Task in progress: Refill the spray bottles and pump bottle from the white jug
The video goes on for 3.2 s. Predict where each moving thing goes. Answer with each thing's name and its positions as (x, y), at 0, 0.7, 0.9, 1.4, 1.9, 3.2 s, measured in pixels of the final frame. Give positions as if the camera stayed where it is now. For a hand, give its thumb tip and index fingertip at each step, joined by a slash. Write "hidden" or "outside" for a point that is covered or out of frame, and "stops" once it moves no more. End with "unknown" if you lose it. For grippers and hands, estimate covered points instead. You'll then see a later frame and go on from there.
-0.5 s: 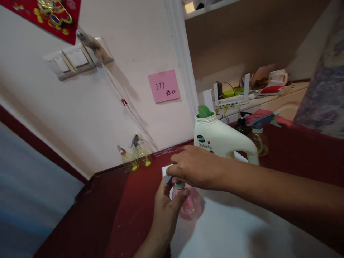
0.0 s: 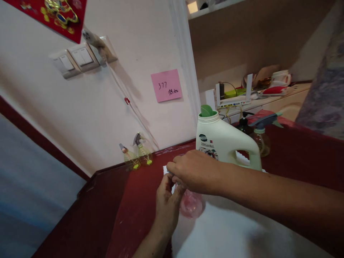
left hand: (184, 179)/(182, 181) (182, 181)/(184, 181) (183, 182)/(183, 174) (180, 180)/(185, 176) (185, 182)/(185, 180) (153, 166)/(154, 165)

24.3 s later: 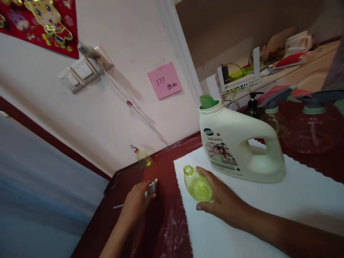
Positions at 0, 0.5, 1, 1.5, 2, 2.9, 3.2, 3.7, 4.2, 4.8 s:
ribbed yellow spray bottle: (198, 185) (198, 184) (198, 185) (197, 184) (198, 184) (198, 184) (199, 185) (198, 187) (194, 192) (192, 194)
grey and pale yellow trigger spray head with tube: (151, 188) (150, 185) (113, 145) (174, 157) (178, 161) (181, 161) (182, 161) (189, 161) (187, 164) (184, 168)
left hand: (155, 191)/(154, 183) (149, 190)/(152, 185) (130, 154)/(122, 147) (183, 163)/(179, 155) (186, 170)/(180, 161) (183, 171)/(182, 163) (183, 169)/(185, 163) (189, 169)/(191, 161) (192, 172)/(191, 162) (192, 172)/(190, 168)
right hand: (200, 204)/(197, 167) (200, 199)/(196, 168) (201, 201)/(196, 169) (202, 203)/(195, 169) (201, 203)/(195, 168) (202, 203)/(195, 168) (201, 203)/(194, 169) (208, 183)/(202, 163) (186, 160)/(180, 159) (183, 167)/(180, 162)

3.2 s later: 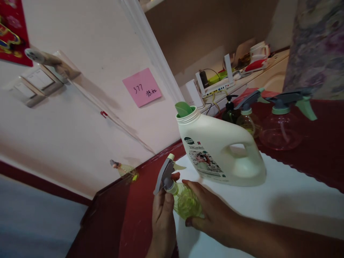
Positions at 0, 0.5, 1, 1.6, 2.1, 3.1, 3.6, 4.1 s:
ribbed yellow spray bottle: (187, 201) (184, 209) (179, 217) stops
grey and pale yellow trigger spray head with tube: (167, 176) (169, 178) (161, 189) (156, 195) (157, 194) (159, 191) stops
left hand: (166, 189)/(169, 178) (173, 188)/(175, 176) (175, 192)/(174, 178) (175, 193)/(173, 187) (177, 191)/(171, 187) (174, 194)/(176, 181) (173, 193)/(178, 183) (178, 193)/(174, 187)
right hand: (191, 224)/(181, 182) (194, 204)/(184, 182) (167, 178)/(161, 178) (164, 188)/(161, 181) (164, 188)/(162, 181) stops

